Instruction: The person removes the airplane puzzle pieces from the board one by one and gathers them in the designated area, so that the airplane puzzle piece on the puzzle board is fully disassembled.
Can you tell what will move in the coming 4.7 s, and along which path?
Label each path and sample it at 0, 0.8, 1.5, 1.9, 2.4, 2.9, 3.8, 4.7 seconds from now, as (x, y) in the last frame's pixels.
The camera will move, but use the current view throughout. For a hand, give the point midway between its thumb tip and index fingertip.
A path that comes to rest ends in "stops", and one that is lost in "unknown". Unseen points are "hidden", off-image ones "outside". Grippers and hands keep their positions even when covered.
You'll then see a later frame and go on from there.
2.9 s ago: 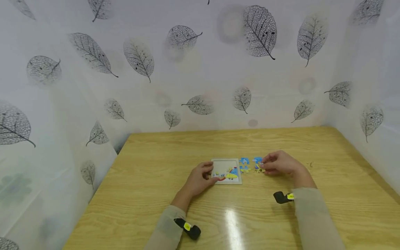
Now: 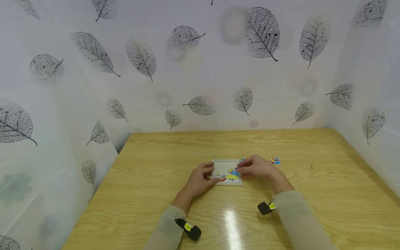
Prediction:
blue and yellow edge puzzle piece: (234, 172) (234, 171) (234, 171) (234, 171) (240, 169) (249, 166) (265, 165) (275, 168)
right hand: (237, 170) (236, 172) (236, 170) (236, 169) (243, 166) (252, 163) (268, 162) (277, 167)

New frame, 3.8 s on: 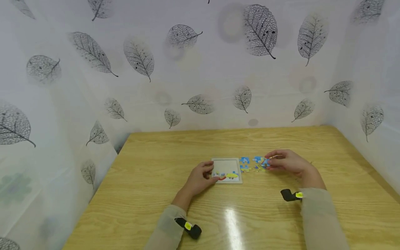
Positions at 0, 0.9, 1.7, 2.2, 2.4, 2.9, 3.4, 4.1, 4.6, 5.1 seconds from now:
blue and yellow edge puzzle piece: (264, 163) (274, 166) (275, 167) hidden hidden hidden (275, 167) stops
right hand: (268, 161) (276, 166) (275, 166) (259, 162) (254, 163) (242, 166) (228, 171) (217, 172) stops

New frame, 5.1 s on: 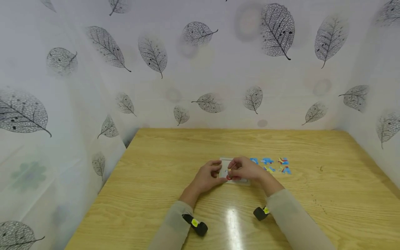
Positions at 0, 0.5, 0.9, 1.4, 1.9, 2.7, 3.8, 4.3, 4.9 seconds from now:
white and red corner puzzle piece: (227, 174) (230, 175) (233, 177) (242, 176) (252, 179) (254, 181) hidden hidden hidden
right hand: (228, 172) (230, 171) (236, 175) (246, 175) (254, 179) (255, 182) (241, 176) (237, 178) (238, 178)

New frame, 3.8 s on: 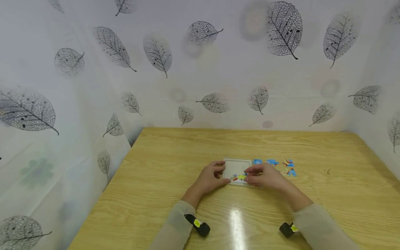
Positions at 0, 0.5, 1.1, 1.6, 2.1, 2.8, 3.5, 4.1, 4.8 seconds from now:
white, yellow and red edge puzzle piece: (238, 178) (237, 178) (238, 177) (243, 177) (250, 177) (262, 179) (274, 179) (277, 182) (276, 183)
right hand: (245, 177) (241, 179) (242, 179) (247, 177) (256, 175) (268, 176) (278, 177) (280, 181) (272, 179)

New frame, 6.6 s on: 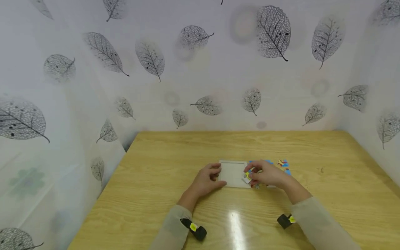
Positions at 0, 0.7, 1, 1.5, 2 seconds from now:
white, yellow and blue corner puzzle piece: (247, 178) (259, 178) (265, 179) (276, 181) (283, 182)
right hand: (247, 173) (261, 177) (267, 179) (277, 181) (285, 182)

